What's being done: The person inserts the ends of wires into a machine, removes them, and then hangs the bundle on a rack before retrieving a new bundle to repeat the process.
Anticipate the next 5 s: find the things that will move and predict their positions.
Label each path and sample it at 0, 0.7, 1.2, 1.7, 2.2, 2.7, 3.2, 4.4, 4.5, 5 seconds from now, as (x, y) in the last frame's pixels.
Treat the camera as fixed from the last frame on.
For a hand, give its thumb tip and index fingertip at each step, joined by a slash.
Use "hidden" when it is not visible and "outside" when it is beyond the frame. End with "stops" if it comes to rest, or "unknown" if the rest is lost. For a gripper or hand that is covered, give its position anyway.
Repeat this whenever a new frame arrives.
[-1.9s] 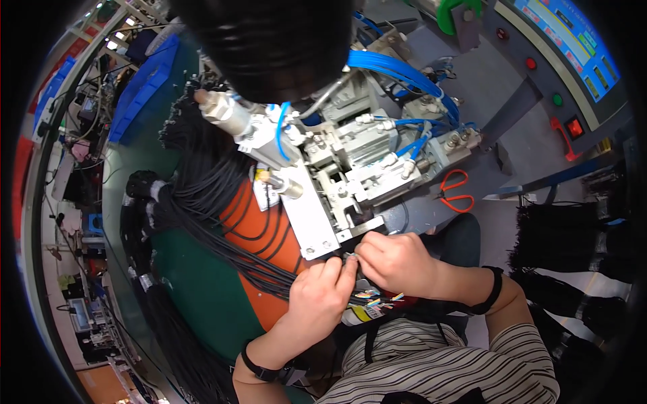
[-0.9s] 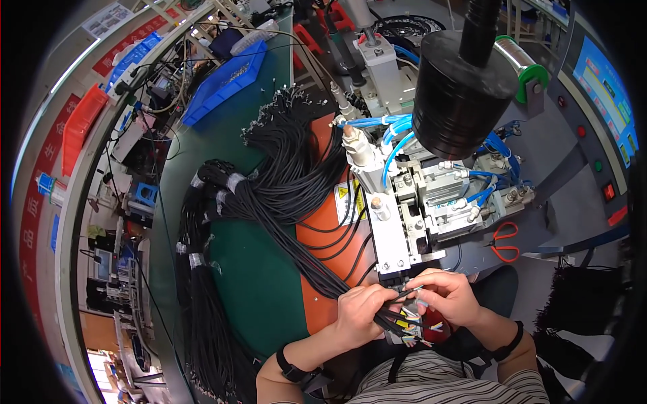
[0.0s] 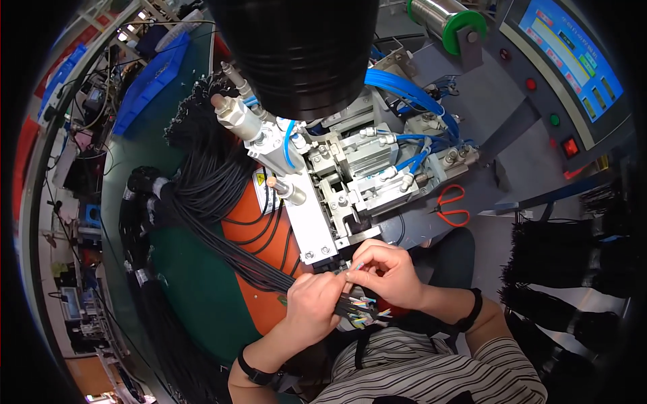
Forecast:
left hand: (350, 289)/(346, 280) (348, 290)/(344, 282) (343, 294)/(336, 293) (333, 299)/(330, 303) (328, 298)/(323, 303) (333, 298)/(322, 303) (338, 300)/(342, 274) (318, 295)/(325, 270) (312, 293)/(316, 271) (345, 296)/(341, 284)
right hand: (351, 279)/(344, 269) (360, 274)/(346, 275) (355, 278)/(344, 278) (354, 281)/(345, 280) (352, 281)/(343, 281) (351, 280)/(340, 280) (358, 272)/(367, 271) (359, 264)/(360, 258) (361, 267)/(361, 261) (360, 275)/(349, 267)

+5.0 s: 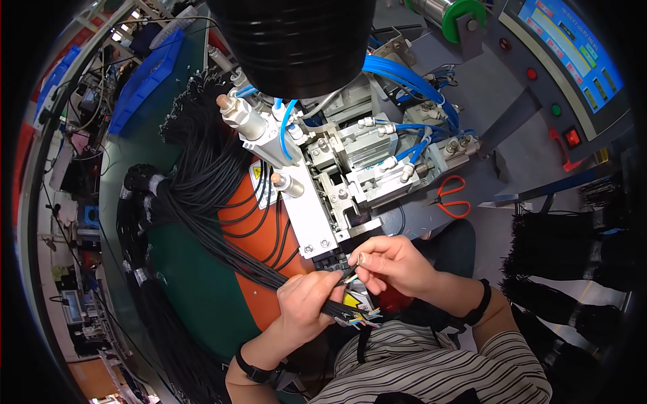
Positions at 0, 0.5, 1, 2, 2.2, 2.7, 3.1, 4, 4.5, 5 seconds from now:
left hand: (346, 289)/(341, 277) (351, 288)/(344, 274) (347, 282)/(342, 275) (337, 295)/(346, 260) (336, 296)/(345, 261) (338, 289)/(349, 260) (333, 290)/(345, 260) (340, 279)/(337, 272) (343, 288)/(344, 272) (353, 287)/(344, 275)
right hand: (360, 268)/(349, 259) (356, 280)/(342, 256) (356, 270)/(342, 262) (361, 262)/(367, 260) (361, 264)/(364, 260) (360, 264)/(362, 257) (358, 258)/(361, 253) (358, 267)/(345, 262) (351, 271)/(347, 267) (356, 272)/(345, 264)

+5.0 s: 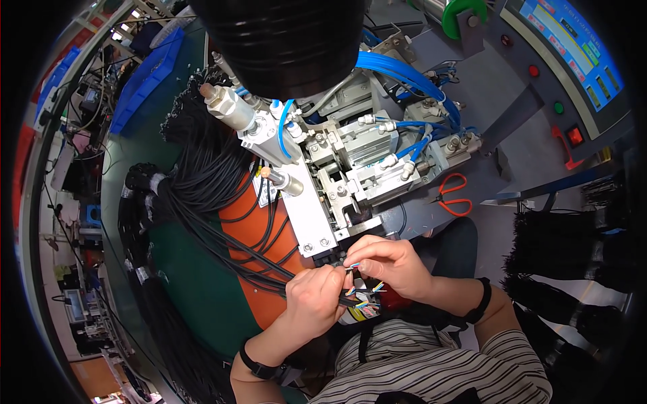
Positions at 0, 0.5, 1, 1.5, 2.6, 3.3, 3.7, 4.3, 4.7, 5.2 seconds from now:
left hand: (354, 286)/(345, 274) (339, 291)/(340, 281) (335, 292)/(337, 287) (335, 288)/(332, 288) (336, 289)/(346, 259) (330, 283)/(339, 260) (321, 285)/(319, 265) (346, 288)/(345, 273) (350, 283)/(345, 273) (338, 279)/(339, 278)
right hand: (357, 271)/(345, 263) (356, 269)/(345, 267) (353, 272)/(345, 270) (353, 269)/(344, 268) (362, 262)/(364, 258) (360, 258)/(361, 250) (358, 275)/(354, 264) (351, 267)/(344, 254) (359, 267)/(344, 259) (357, 266)/(340, 263)

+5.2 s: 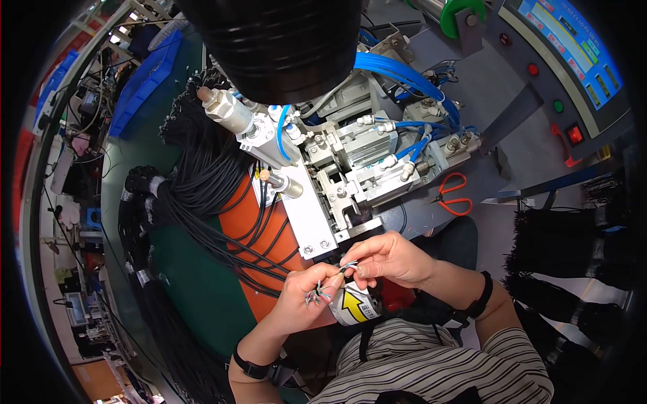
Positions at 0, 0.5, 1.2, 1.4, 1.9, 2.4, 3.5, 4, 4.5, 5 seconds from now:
left hand: (338, 281)/(339, 280) (334, 279)/(339, 283) (338, 282)/(339, 288) (342, 287)/(345, 275) (339, 291)/(351, 263) (338, 286)/(348, 259) (342, 288)/(336, 275) (350, 280)/(342, 279) (346, 284)/(342, 281) (342, 287)/(339, 284)
right hand: (357, 267)/(340, 264) (353, 269)/(340, 266) (352, 267)/(350, 263) (358, 264)/(365, 262) (360, 262)/(365, 259) (360, 257)/(360, 252) (359, 270)/(350, 263) (351, 274)/(342, 257) (358, 269)/(342, 265) (356, 263)/(345, 258)

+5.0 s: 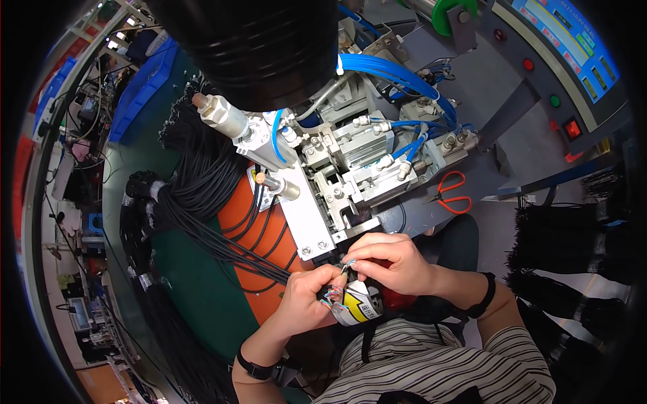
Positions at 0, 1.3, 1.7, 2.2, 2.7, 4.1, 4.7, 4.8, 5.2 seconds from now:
left hand: (342, 288)/(339, 285) (338, 292)/(349, 263) (335, 289)/(347, 261) (323, 280)/(320, 268) (345, 276)/(344, 265) (347, 278)/(345, 274) (336, 287)/(339, 295) (338, 286)/(340, 292) (337, 291)/(347, 262)
right hand: (355, 263)/(344, 259) (359, 263)/(365, 261) (361, 256)/(360, 253) (359, 276)/(355, 267) (360, 264)/(351, 255) (360, 265)/(346, 266) (355, 278)/(345, 277) (353, 278)/(348, 273) (361, 261)/(365, 259)

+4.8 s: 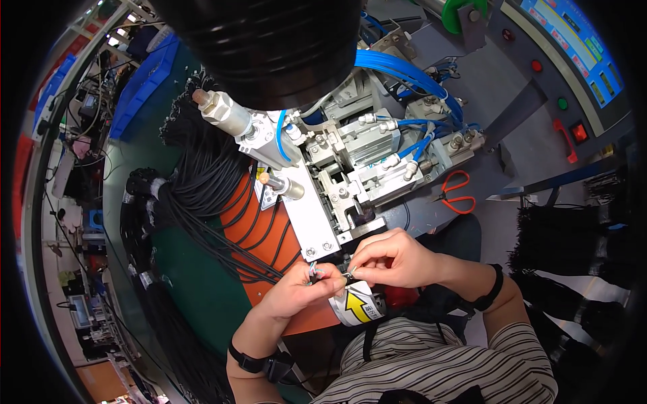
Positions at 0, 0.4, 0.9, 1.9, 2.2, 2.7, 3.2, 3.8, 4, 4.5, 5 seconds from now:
left hand: (341, 286)/(343, 292) (339, 291)/(350, 262) (343, 288)/(352, 261) (325, 290)/(336, 264) (340, 280)/(345, 263) (350, 271)/(348, 266) (342, 283)/(349, 260) (336, 293)/(346, 260) (342, 290)/(353, 261) stops
right hand: (356, 278)/(351, 273) (364, 261)/(368, 259) (363, 263)/(370, 261) (362, 258)/(364, 255) (362, 261)/(362, 256) (362, 266)/(356, 261) (362, 259)/(366, 256) stops

